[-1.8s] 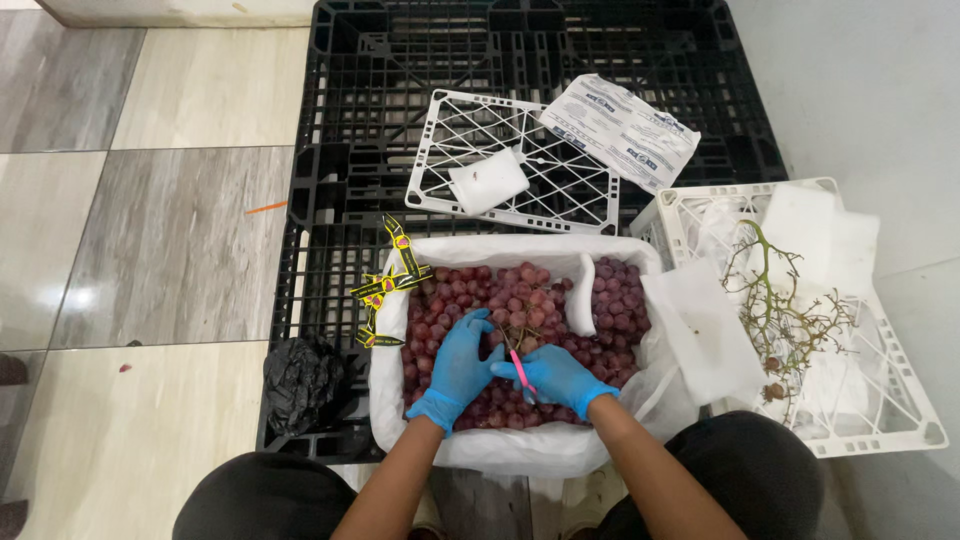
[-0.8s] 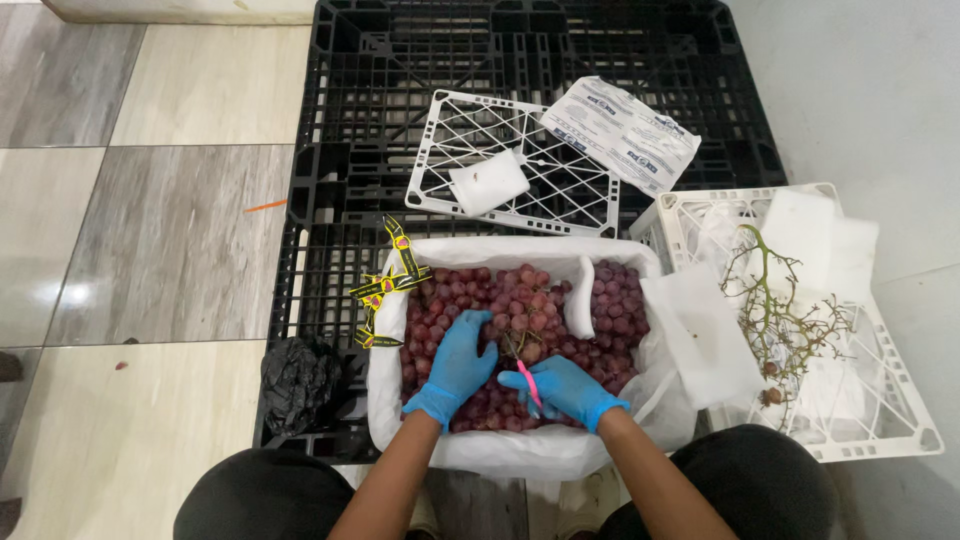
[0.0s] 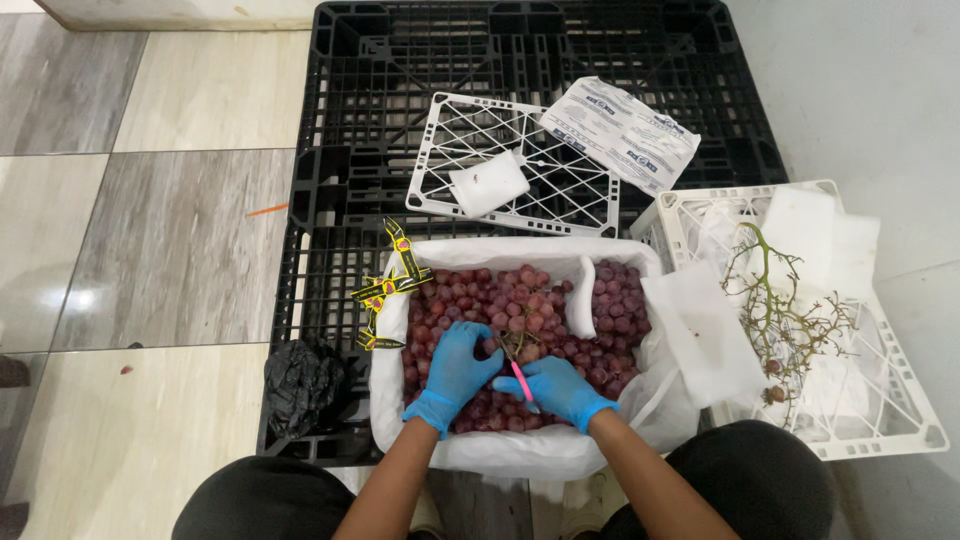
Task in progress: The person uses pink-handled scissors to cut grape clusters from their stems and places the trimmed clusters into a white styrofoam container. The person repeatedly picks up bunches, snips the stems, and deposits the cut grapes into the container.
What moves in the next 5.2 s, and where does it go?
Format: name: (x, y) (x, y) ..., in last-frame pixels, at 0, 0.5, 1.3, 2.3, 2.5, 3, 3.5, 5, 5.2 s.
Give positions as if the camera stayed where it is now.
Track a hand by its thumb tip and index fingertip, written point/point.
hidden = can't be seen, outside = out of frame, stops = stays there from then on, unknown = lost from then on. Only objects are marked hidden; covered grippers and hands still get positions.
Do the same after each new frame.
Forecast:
pink-handled scissors: (514, 366) (517, 372) (514, 368) (584, 381) (598, 359) (603, 329) (586, 318) (498, 360) (500, 358)
left hand: (501, 350)/(490, 334) (498, 356)/(485, 345) (503, 352)/(494, 335) (520, 355)/(524, 334) (532, 332)/(525, 331) (546, 325)/(527, 324) (497, 301)/(497, 309) (474, 325)/(477, 332) (479, 327)/(480, 330)
right hand: (498, 386)/(526, 404) (501, 393)/(529, 407) (496, 378)/(515, 404) (566, 406)/(603, 406) (580, 381)/(609, 388) (580, 349)/(616, 357) (563, 337)/(594, 344) (480, 381)/(509, 390) (482, 375)/(502, 392)

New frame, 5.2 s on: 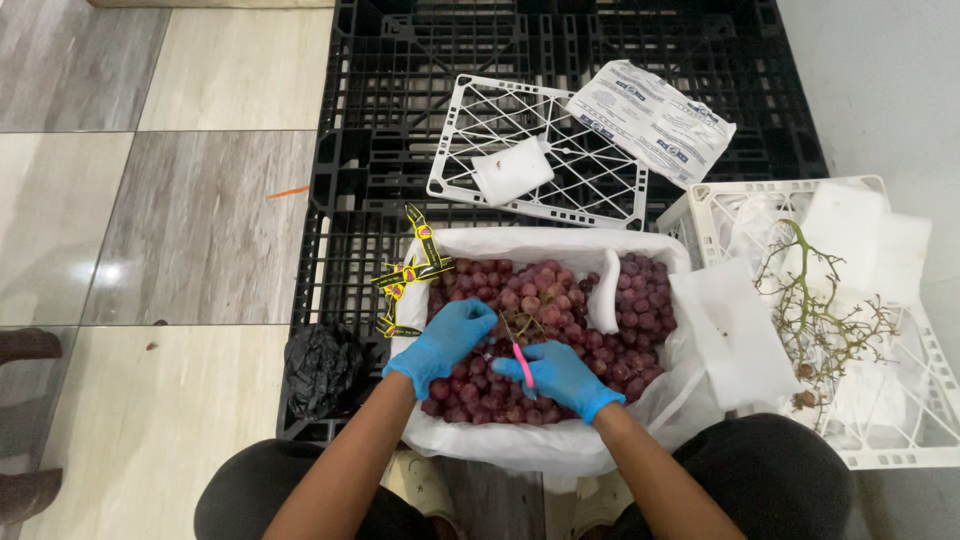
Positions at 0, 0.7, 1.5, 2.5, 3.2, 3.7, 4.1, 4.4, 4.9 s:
pink-handled scissors: (518, 349) (527, 345) (516, 372) (538, 369) (540, 368) (530, 360) (547, 372) (551, 369) (551, 358)
left hand: (497, 317)/(498, 319) (476, 311)/(480, 301) (480, 325)/(482, 312) (502, 317)/(501, 319) (516, 344)/(503, 321) (511, 351)/(503, 321) (519, 336)/(513, 321) (534, 322)/(529, 320) (538, 308)/(534, 308)
right hand: (499, 366)/(518, 383) (508, 364)/(534, 378) (497, 397)/(532, 407) (521, 395)/(562, 396) (522, 395)/(565, 399) (512, 387)/(551, 389) (530, 403)/(571, 392) (543, 394)/(572, 377) (533, 390)/(574, 374)

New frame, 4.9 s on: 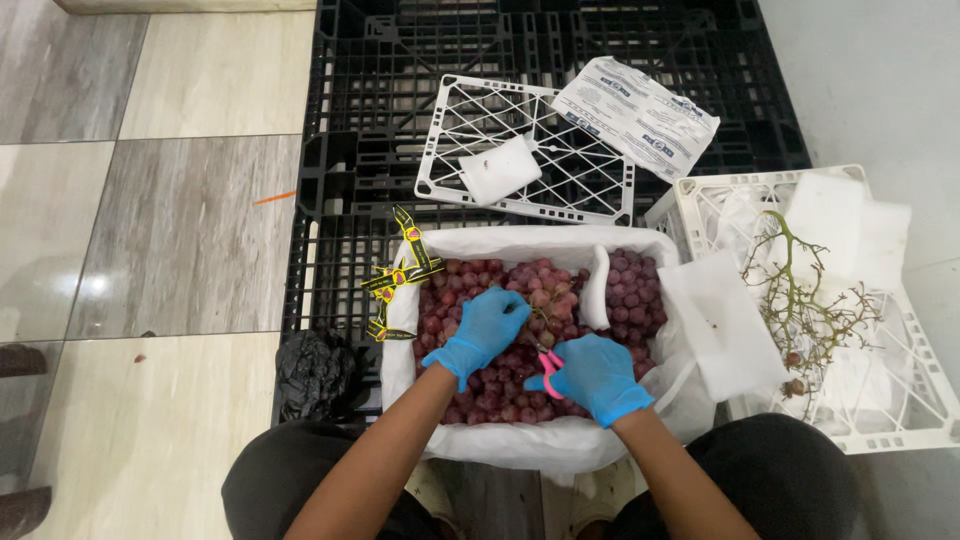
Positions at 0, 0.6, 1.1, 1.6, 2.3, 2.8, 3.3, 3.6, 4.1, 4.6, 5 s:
pink-handled scissors: (545, 355) (544, 359) (538, 363) (556, 344) (530, 348) (538, 358) (528, 354) (533, 359) (532, 354) (531, 365) (534, 375)
bunch of red grapes on a green stem: (543, 303) (543, 302) (540, 302) (539, 300) (513, 300) stops
left hand: (531, 306)/(526, 306) (526, 300)/(523, 305) (522, 301)/(516, 306) (520, 304)/(514, 308) (481, 307)/(483, 307) (481, 314)/(486, 313) (482, 321)/(486, 320) (477, 314)/(484, 315) (481, 315)/(488, 316) (481, 313)/(488, 315) (472, 301)/(479, 309)
right hand: (528, 388)/(568, 371) (525, 390)/(566, 380) (526, 391)/(564, 384) (534, 365)/(573, 366) (512, 369)/(542, 383) (526, 374)/(539, 401) (512, 370)/(528, 391) (518, 387)/(554, 378) (517, 381)/(553, 365) (516, 396)/(559, 388) (520, 404)/(561, 405)

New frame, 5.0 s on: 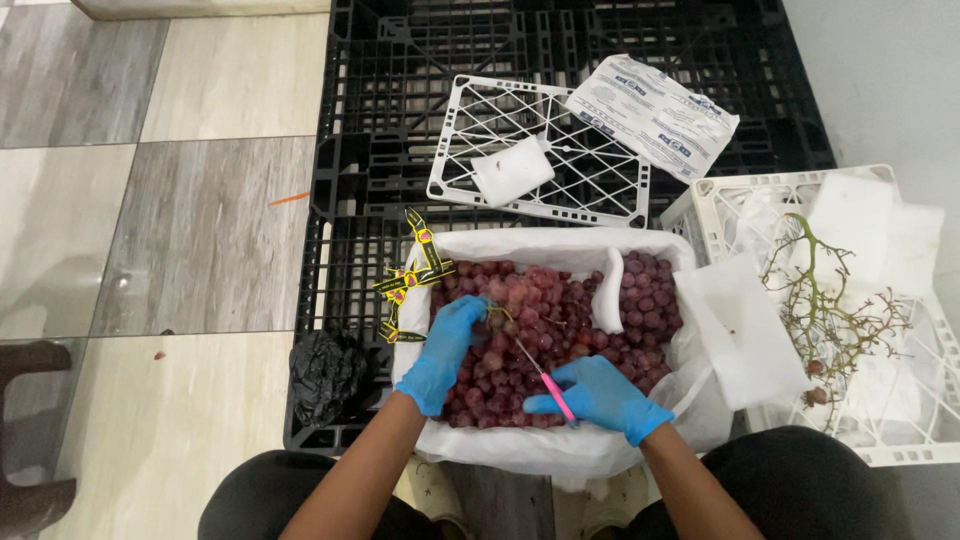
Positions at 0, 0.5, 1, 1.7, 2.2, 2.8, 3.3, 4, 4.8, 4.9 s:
pink-handled scissors: (546, 378) (541, 365) (541, 342) (550, 329) (557, 363) (533, 362) (532, 368) (600, 316) (556, 382) (556, 379)
bunch of red grapes on a green stem: (523, 305) (520, 296) (521, 292) (528, 294) (531, 295) (529, 303) (522, 300) (536, 313) (526, 323) (527, 324)
left hand: (483, 303)/(490, 311) (483, 298)/(489, 308) (487, 306)/(497, 310) (496, 307)/(500, 312) (504, 302)/(507, 304) (504, 316)/(503, 319) (493, 287)/(501, 283) (496, 363)/(490, 362) (508, 397)/(502, 397) (513, 401)/(507, 402)
right hand: (531, 408)/(572, 409) (535, 365)/(528, 398) (524, 353)/(528, 370) (529, 343)/(542, 355) (541, 396)/(578, 381) (520, 392)/(555, 388) (521, 395)/(551, 397) (577, 337)/(601, 329) (540, 395)/(563, 423) (538, 393)/(559, 421)

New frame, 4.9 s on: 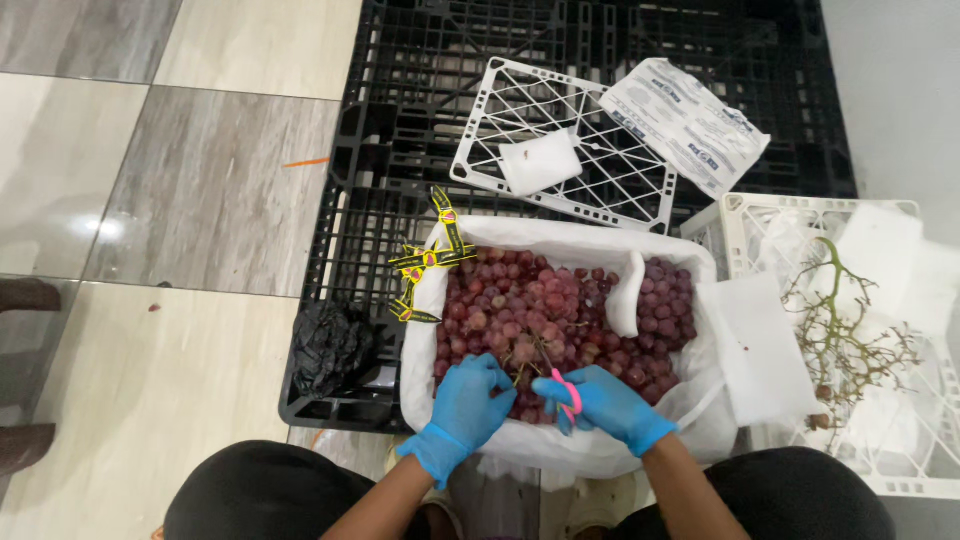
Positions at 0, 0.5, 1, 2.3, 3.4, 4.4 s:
left hand: (511, 392)/(505, 393) (521, 399)/(512, 400) (516, 385)/(510, 386) (534, 388)/(526, 384) (527, 395)/(523, 393) (502, 320)/(501, 328)
right hand: (539, 388)/(556, 418) (531, 387)/(551, 407) (552, 407)/(589, 417) (542, 383)/(576, 396) (531, 378)/(559, 399) (541, 410)/(578, 412)

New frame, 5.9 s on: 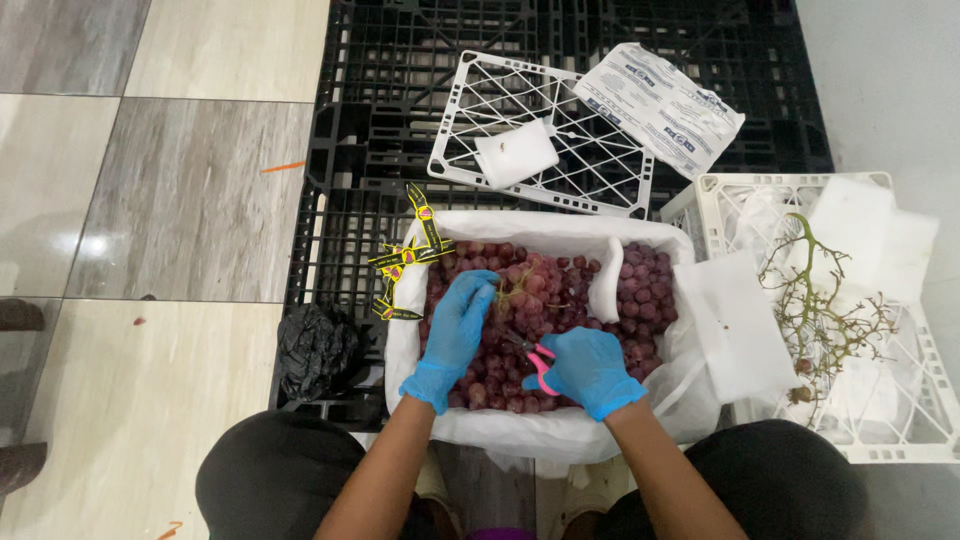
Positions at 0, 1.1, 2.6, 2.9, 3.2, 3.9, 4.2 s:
pink-handled scissors: (534, 354) (523, 370) (508, 338) (527, 347) (529, 340) (516, 338) (504, 336)
bunch of red grapes on a green stem: (531, 294) (527, 288) (520, 285) stops
left hand: (487, 290)/(495, 282) (484, 285)/(488, 281) (478, 295)/(481, 297) (475, 285)/(480, 302) (473, 277)/(482, 290) (475, 305)/(470, 287) (469, 310)/(466, 290)
right hand: (525, 382)/(546, 350) (511, 400)/(551, 388) (492, 363)/(527, 350) (511, 376)/(548, 366) (509, 366)/(547, 359) (501, 366)/(531, 370) (488, 358)/(509, 368)

